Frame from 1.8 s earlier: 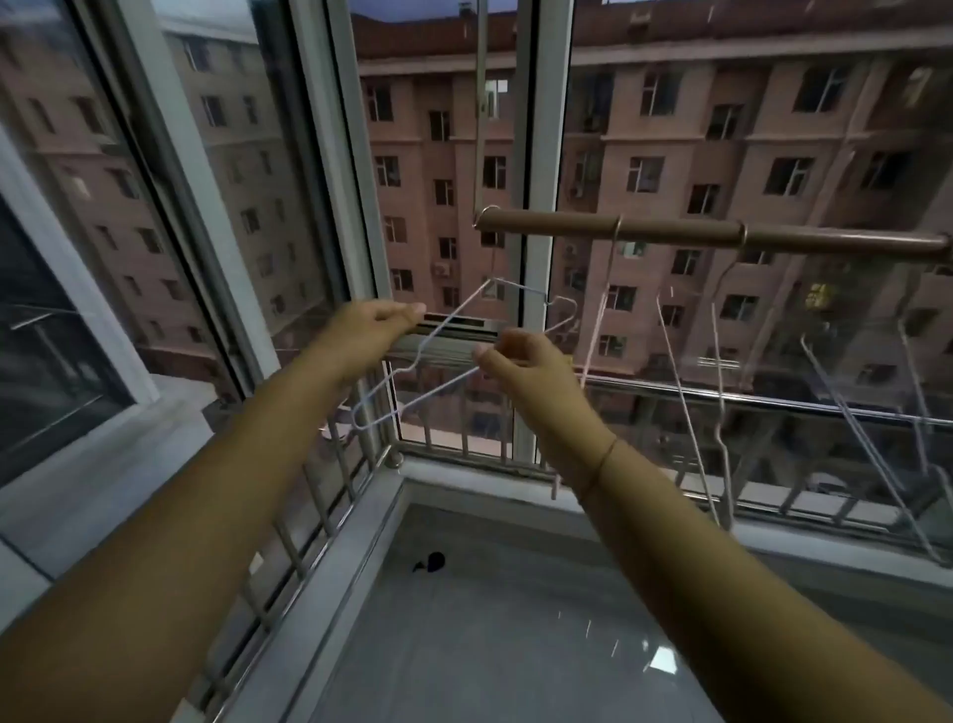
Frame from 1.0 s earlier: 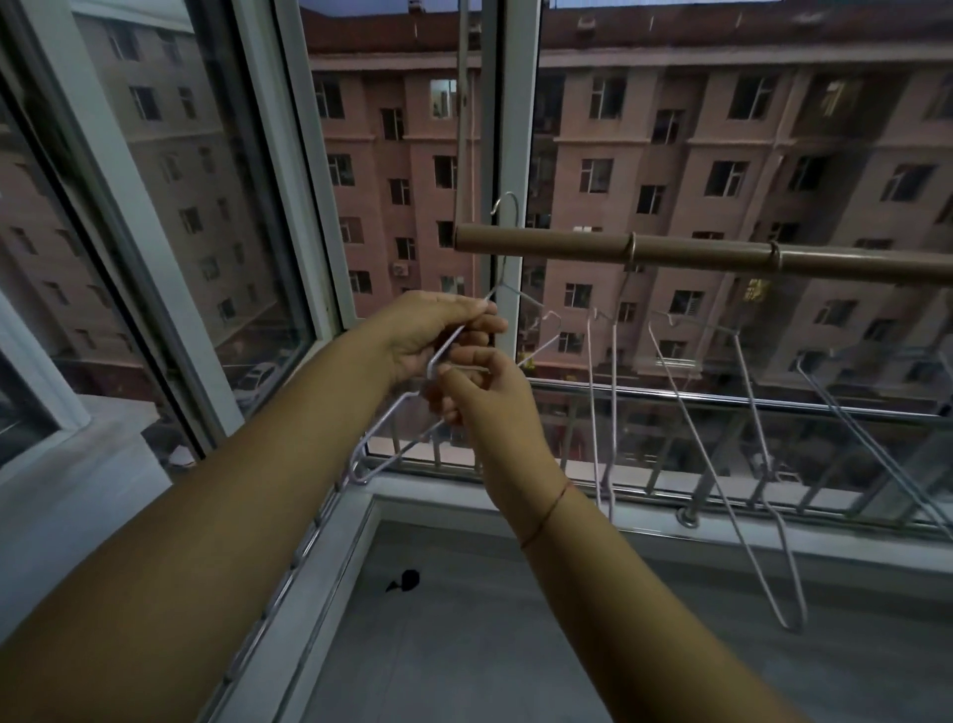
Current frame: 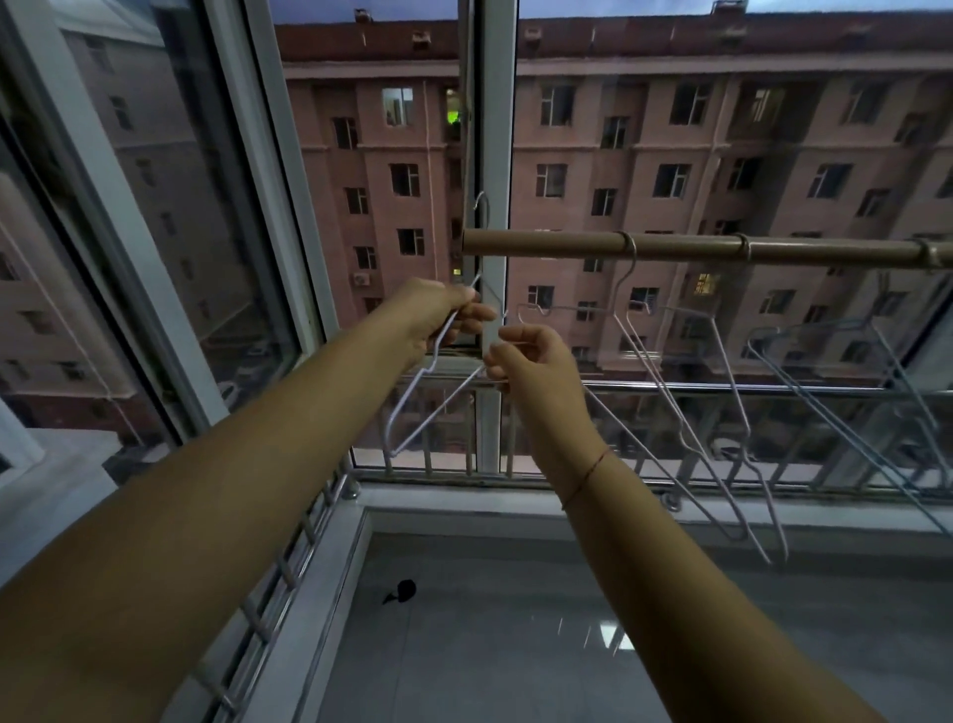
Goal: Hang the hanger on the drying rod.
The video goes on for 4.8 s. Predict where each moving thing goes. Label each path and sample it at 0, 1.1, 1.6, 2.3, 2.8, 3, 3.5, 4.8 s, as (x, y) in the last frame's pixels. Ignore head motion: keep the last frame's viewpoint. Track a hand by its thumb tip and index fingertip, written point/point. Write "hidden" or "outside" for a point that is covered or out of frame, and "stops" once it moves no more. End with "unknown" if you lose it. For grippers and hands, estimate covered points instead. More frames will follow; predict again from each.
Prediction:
lavender wire hanger: (447, 358) (553, 408) (534, 400) (474, 379) stops
pale lilac wire hanger: (849, 402) (849, 402) (849, 402) (849, 402) (849, 402) (849, 402) (859, 424) (773, 425)
left hand: (467, 292)/(479, 300) (486, 325)/(486, 344) (532, 333)/(534, 337) (572, 292)/(553, 261) (907, 329)/(911, 322) (938, 356)/(948, 359) (912, 375)/(906, 376) (761, 409)/(792, 421)
right hand: (492, 345)/(499, 330) (559, 413)/(544, 435) (515, 364)/(495, 378) (626, 358)/(616, 336) outside/(951, 354) outside (938, 406)/(925, 414) (876, 422)/(872, 392)

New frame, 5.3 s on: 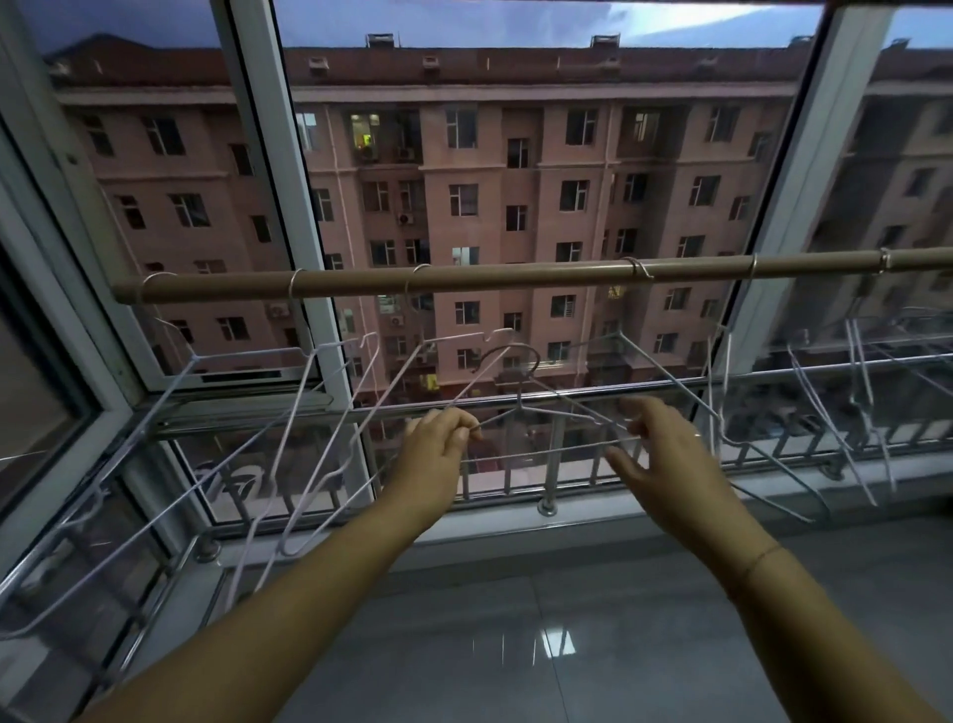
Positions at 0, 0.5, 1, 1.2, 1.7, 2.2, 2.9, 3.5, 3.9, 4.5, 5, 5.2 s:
pale lilac wire hanger: (521, 432) (570, 418) (501, 391) (476, 402) stops
grey-blue wire hanger: (700, 417) (700, 417) (700, 417) (700, 417) (700, 417) (666, 386) (656, 435) (667, 409) (637, 427) (572, 426) stops
left hand: (459, 425)/(479, 433) (538, 389)/(528, 381) (515, 364)/(520, 356) (495, 388)/(503, 381) (573, 345)/(564, 323) (617, 338)/(630, 331) (566, 429)/(597, 431) (633, 357)/(645, 376) (579, 331)/(597, 335) (572, 300)/(529, 263) (784, 333)/(776, 322) (859, 335)/(849, 327)
right hand: (604, 444)/(615, 400) (644, 419)/(636, 442) (529, 415)/(500, 374) (509, 432)/(483, 390) (600, 387)/(628, 349) (614, 379)/(619, 366) (666, 437)/(666, 413) (691, 410)/(677, 431) (607, 389)/(582, 386) (586, 396)/(571, 375) (802, 351)/(795, 324) (886, 349)/(881, 326)

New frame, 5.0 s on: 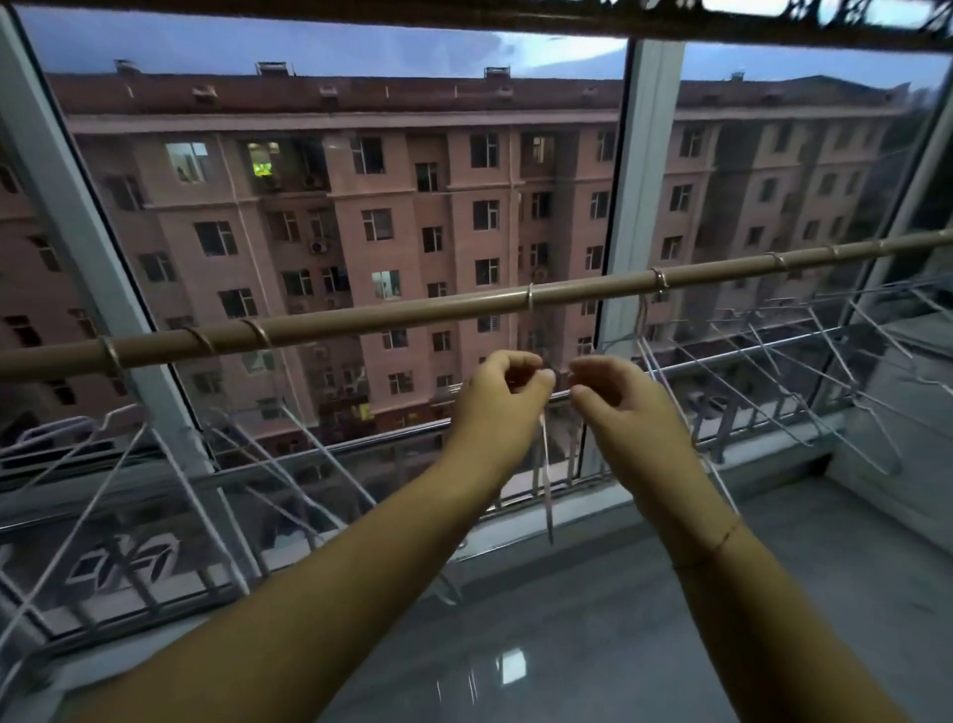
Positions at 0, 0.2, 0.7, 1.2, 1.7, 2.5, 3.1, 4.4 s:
light blue wire hanger: (677, 402) (677, 402) (654, 406) (620, 409) (599, 383) (576, 496) (664, 485) (552, 413)
left hand: (549, 366)/(548, 353) (625, 359)/(623, 349) (660, 370)/(678, 380) (641, 370)/(647, 375) (614, 351)/(620, 357) (580, 481)/(595, 486) (621, 451)/(613, 441) (639, 346)/(615, 320)
right hand: (570, 383)/(566, 353) (654, 368)/(652, 345) (668, 407)/(685, 395) (703, 390)/(700, 385) (628, 380)/(627, 365) (621, 451)/(608, 413) (690, 448)/(675, 453) (685, 367)/(688, 353)

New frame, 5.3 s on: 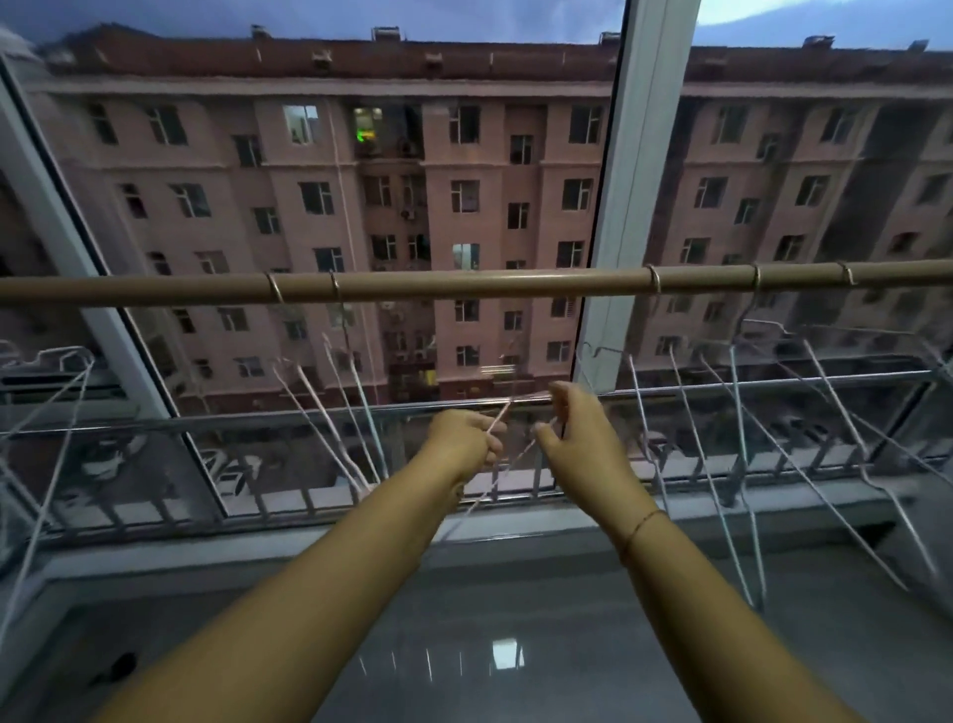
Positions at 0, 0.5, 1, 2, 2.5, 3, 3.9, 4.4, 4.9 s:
pink-lilac wire hanger: (491, 462) (485, 510) (518, 455) (539, 440) stops
pale pink wire hanger: (834, 447) (834, 447) (834, 447) (834, 447) (834, 447) (798, 447) (768, 504) (835, 556) (890, 493)
left hand: (480, 448)/(505, 436) (448, 499)/(475, 497) (543, 464)/(555, 475) (568, 339)/(545, 316) (925, 371)/(918, 358) (791, 370)/(764, 380) (756, 506)/(781, 497) (800, 494)/(777, 491) (886, 393)/(887, 388)
right hand: (537, 419)/(546, 382) (537, 481)/(531, 491) (549, 494)/(529, 504) (613, 398)/(599, 381) (939, 397)/(907, 378) (816, 437)/(805, 454) (832, 472)/(815, 441) (901, 535)/(910, 546) (910, 409)/(893, 403)

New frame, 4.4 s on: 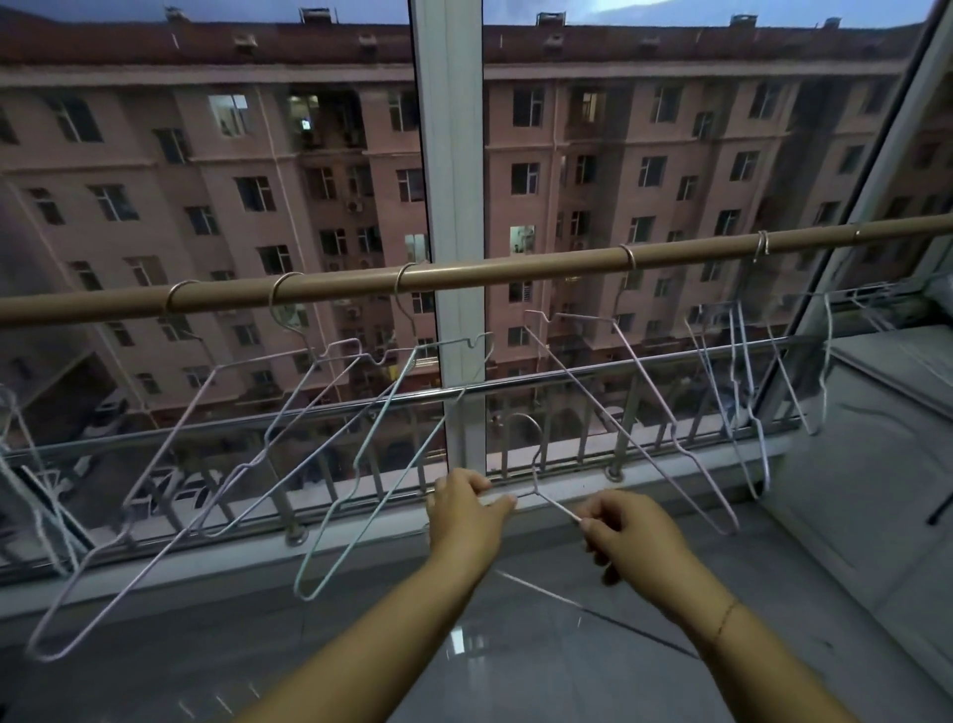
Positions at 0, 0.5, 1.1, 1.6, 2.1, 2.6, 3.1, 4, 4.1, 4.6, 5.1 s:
pale pink wire hanger: (543, 544) (549, 484) (473, 461) (496, 405) stops
pale purple wire hanger: (722, 388) (722, 388) (722, 388) (722, 388) (759, 376) (736, 363) (696, 363) (680, 446) (696, 449) (761, 386) (706, 378)
left hand: (510, 488)/(493, 486) (533, 388)/(536, 383) (456, 350)/(446, 332) (641, 305)/(644, 287) (744, 339)/(768, 334) (720, 331)/(731, 331) (690, 355)/(693, 355) (635, 416)/(649, 423) (644, 416)/(650, 418) (761, 356)/(759, 369) (688, 337)/(694, 342)
right hand: (583, 520)/(579, 531) (531, 405)/(521, 400) (459, 381)/(447, 385) (653, 334)/(643, 325) (769, 369)/(753, 357) (760, 363)/(739, 351) (717, 357)/(708, 353) (724, 425)/(714, 429) (742, 428)/(749, 445) (779, 391)/(757, 387) (712, 366)/(687, 366)

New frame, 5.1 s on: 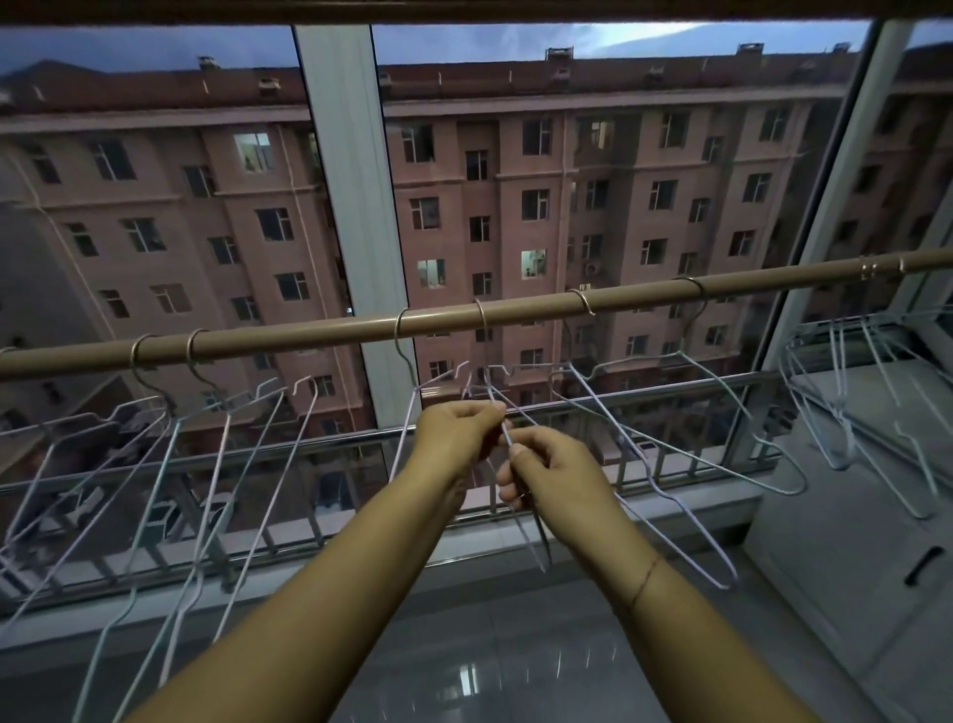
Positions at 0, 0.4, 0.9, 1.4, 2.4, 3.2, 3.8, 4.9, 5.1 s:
pale purple wire hanger: (514, 455) (502, 437) stops
lavender wire hanger: (633, 455) (633, 455) (645, 422) (620, 495) (754, 473) (680, 406) stops
whitish wire hanger: (819, 395) (819, 395) (819, 395) (819, 395) (819, 395) (819, 395) (819, 395) (754, 429) (748, 441)
left hand: (505, 405)/(512, 411) (534, 380)/(526, 368) (596, 377)/(607, 372) (588, 464)/(597, 452) (698, 420)/(713, 441) (658, 369)/(647, 372) (814, 324)/(820, 328) (755, 372)/(764, 375) (753, 411)/(765, 402)
right hand: (513, 443)/(490, 441) (633, 408)/(629, 390) (626, 429)/(618, 443) (651, 433)/(630, 427) (738, 446)/(730, 457) (719, 387)/(704, 377) (864, 355)/(842, 342) (819, 387)/(803, 381) (828, 391)/(806, 375)

